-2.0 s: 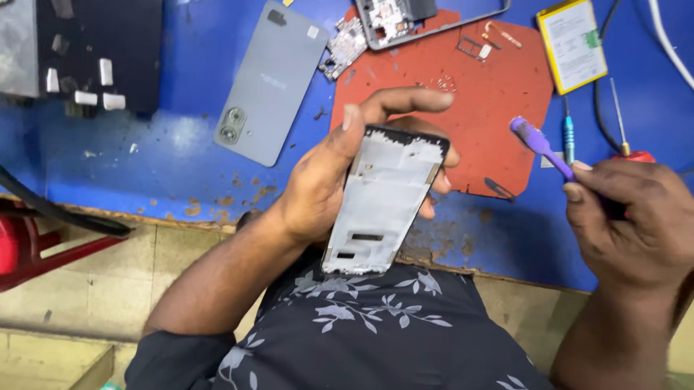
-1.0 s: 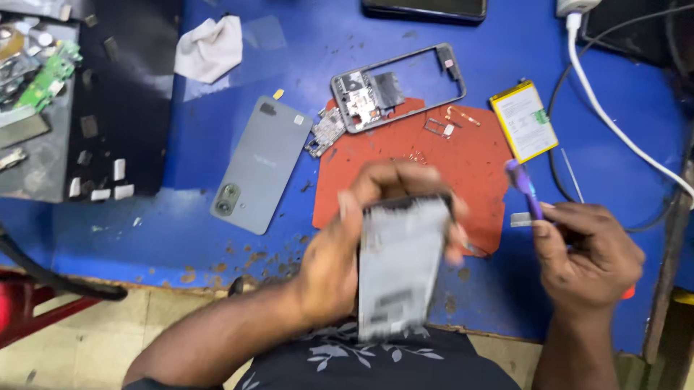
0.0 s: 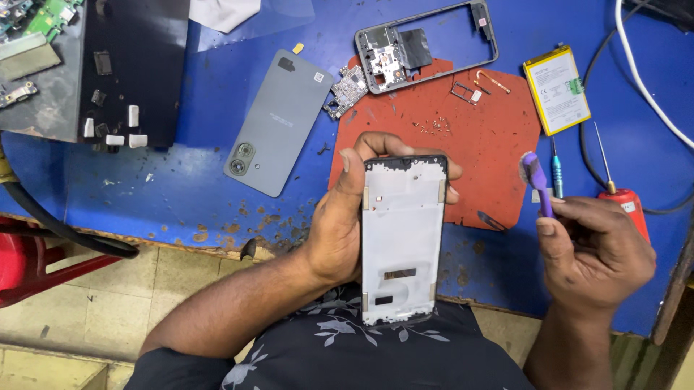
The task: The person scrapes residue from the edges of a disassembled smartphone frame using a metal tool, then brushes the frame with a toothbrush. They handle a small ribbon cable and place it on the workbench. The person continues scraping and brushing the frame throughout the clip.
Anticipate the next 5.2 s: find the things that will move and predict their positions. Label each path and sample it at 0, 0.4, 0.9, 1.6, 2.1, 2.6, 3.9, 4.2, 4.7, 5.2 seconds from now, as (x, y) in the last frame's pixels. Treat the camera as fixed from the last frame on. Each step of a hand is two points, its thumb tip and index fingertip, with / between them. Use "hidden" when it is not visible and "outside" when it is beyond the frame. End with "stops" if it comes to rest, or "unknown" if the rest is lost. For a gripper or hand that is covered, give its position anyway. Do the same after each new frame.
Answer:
smartphone chassis frame with silver plate: (402, 239) (396, 238) (393, 233) (405, 213) (383, 172) (411, 185) (398, 189) (399, 186) (390, 183) (380, 197)
purple toothbrush: (544, 199) (539, 200) (528, 202) (486, 186) (436, 190) (441, 168) (467, 182) (426, 176) (396, 184) (394, 181)
left hand: (342, 153)/(407, 155) (339, 166)/(399, 168) (334, 151)/(393, 163) (341, 164)/(390, 155) (321, 149)/(360, 136) (339, 153)/(376, 140) (339, 135)/(407, 115) (334, 146)/(398, 108) (326, 147)/(391, 112) (311, 144)/(397, 108)
right hand: (544, 214)/(563, 205) (536, 212)/(556, 207) (526, 214)/(544, 208) (493, 201)/(507, 198) (446, 200)/(457, 197) (450, 190)/(463, 189) (482, 199)/(491, 188) (438, 197)/(444, 183) (412, 200)/(418, 190) (409, 202)/(413, 195)

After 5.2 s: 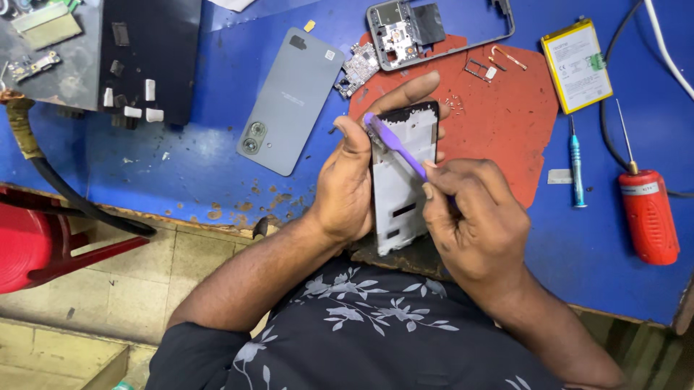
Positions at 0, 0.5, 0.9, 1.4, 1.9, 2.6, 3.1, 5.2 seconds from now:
smartphone chassis frame with silver plate: (403, 178) (402, 184) (386, 169) (335, 143) (396, 140) (530, 106) (550, 141) hidden
purple toothbrush: (414, 165) (420, 172) (404, 208) (469, 178) (522, 158) (653, 260) stops
left hand: (336, 118)/(424, 87) (333, 111)/(433, 95) (340, 83)/(414, 66) (267, 55)/(349, 39) (357, 41)/(426, 38) (482, 30)/outside (553, 113)/(548, 78) unknown
right hand: (431, 186)/(436, 177) (438, 185)/(442, 174) (422, 221)/(424, 209) (481, 194)/(486, 188) (516, 118)/(539, 89) (482, 167)/(597, 63) (503, 207)/(629, 111) (545, 149)/(540, 143)

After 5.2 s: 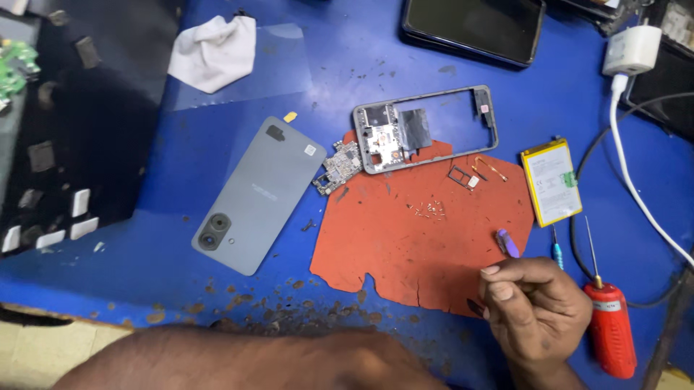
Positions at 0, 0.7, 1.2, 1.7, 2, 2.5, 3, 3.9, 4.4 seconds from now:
smartphone chassis frame with silver plate: hidden (437, 359) (450, 336) (444, 337) (440, 337) (451, 328) (450, 328) (492, 324) (531, 333)
right hand: (501, 282)/(497, 273) (528, 312)/(525, 298) (479, 333)/(496, 273) (472, 337)/(489, 278) (474, 340)/(487, 278) (476, 339)/(490, 277) (479, 340)/(483, 284) (502, 352)/(524, 351) (489, 342)/(493, 355)

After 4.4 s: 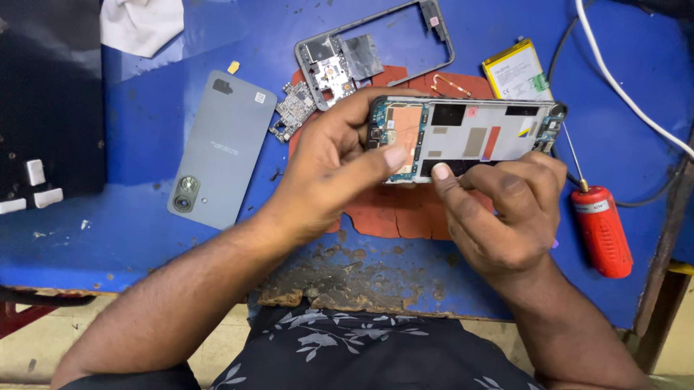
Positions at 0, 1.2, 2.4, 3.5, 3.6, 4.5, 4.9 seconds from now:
smartphone chassis frame with silver plate: (466, 141) (434, 144) (443, 141) (440, 150) (408, 157) (336, 200) (352, 200)
left hand: (394, 152)/(413, 106) (404, 165)/(410, 96) (339, 157)/(333, 110) (312, 328)/(310, 316) (301, 331)/(298, 323) (230, 189)/(194, 153) (222, 194)/(214, 170)
right hand: (443, 179)/(444, 181) (427, 185)/(470, 113) (421, 179)/(437, 120) (414, 179)/(430, 124) (397, 193)/(406, 132) (346, 243)/(330, 192) (521, 199)/(519, 192)

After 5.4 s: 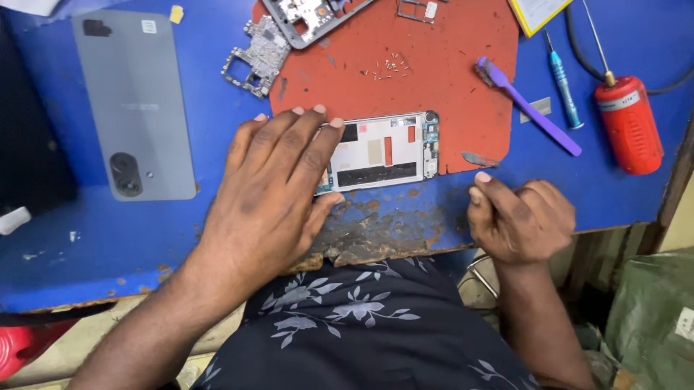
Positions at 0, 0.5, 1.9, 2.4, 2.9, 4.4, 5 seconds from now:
smartphone chassis frame with silver plate: (371, 154) (379, 149) (352, 156) (342, 141) (335, 141) (341, 196) (342, 199)
small metal scraper blade: (480, 160) (461, 162) (461, 166) (430, 118) hidden (404, 104) (408, 92)
left hand: (336, 199)/(334, 122) (342, 190)/(343, 125) (360, 99)/(333, 107) (347, 77)/(347, 23) (350, 74)/(350, 37) (357, 76)/(359, 42) (359, 76)/(360, 59)
right hand: (480, 182)/(488, 177) (473, 167)/(481, 162) (481, 173)/(484, 155) (444, 124)/(443, 116) (400, 97)/(393, 79) (383, 94)/(388, 89) (386, 82)/(388, 81)

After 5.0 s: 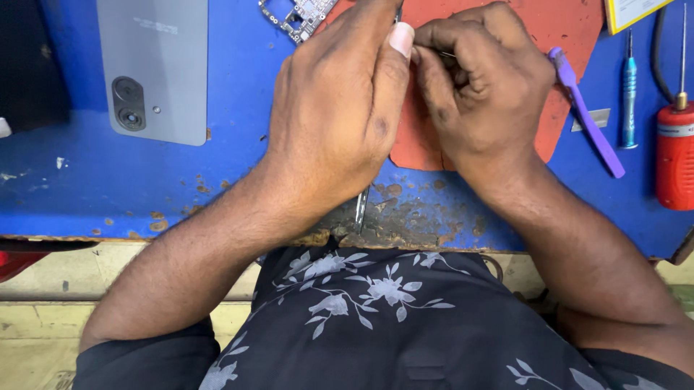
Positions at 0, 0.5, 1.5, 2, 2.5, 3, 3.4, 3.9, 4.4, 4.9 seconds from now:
smartphone chassis frame with silver plate: (363, 197) (364, 199) (363, 189) (361, 188) (357, 189) (356, 188) stops
small metal scraper blade: (446, 54) (443, 62) (425, 102) (423, 99) (407, 134) (393, 165) (387, 181) (380, 192) (436, 33) hidden
left hand: (396, 42)/(398, 18) (398, 40)/(395, 33) (390, 30)/(390, 33) (386, 29)/(380, 45) (383, 27)/(374, 50) (379, 28)/(375, 56) (374, 27)/(368, 63) (371, 26)/(363, 62) (390, 27)/(384, 47) (387, 28)/(391, 37)
right hand: (426, 46)/(429, 45) (424, 53)/(428, 49) (408, 96)/(414, 89) (408, 95)/(414, 92) (394, 130)/(404, 129) (387, 165)/(390, 157) (379, 181)/(383, 177) (385, 185)/(385, 180) (430, 41)/(427, 36) (421, 69)/(420, 57)

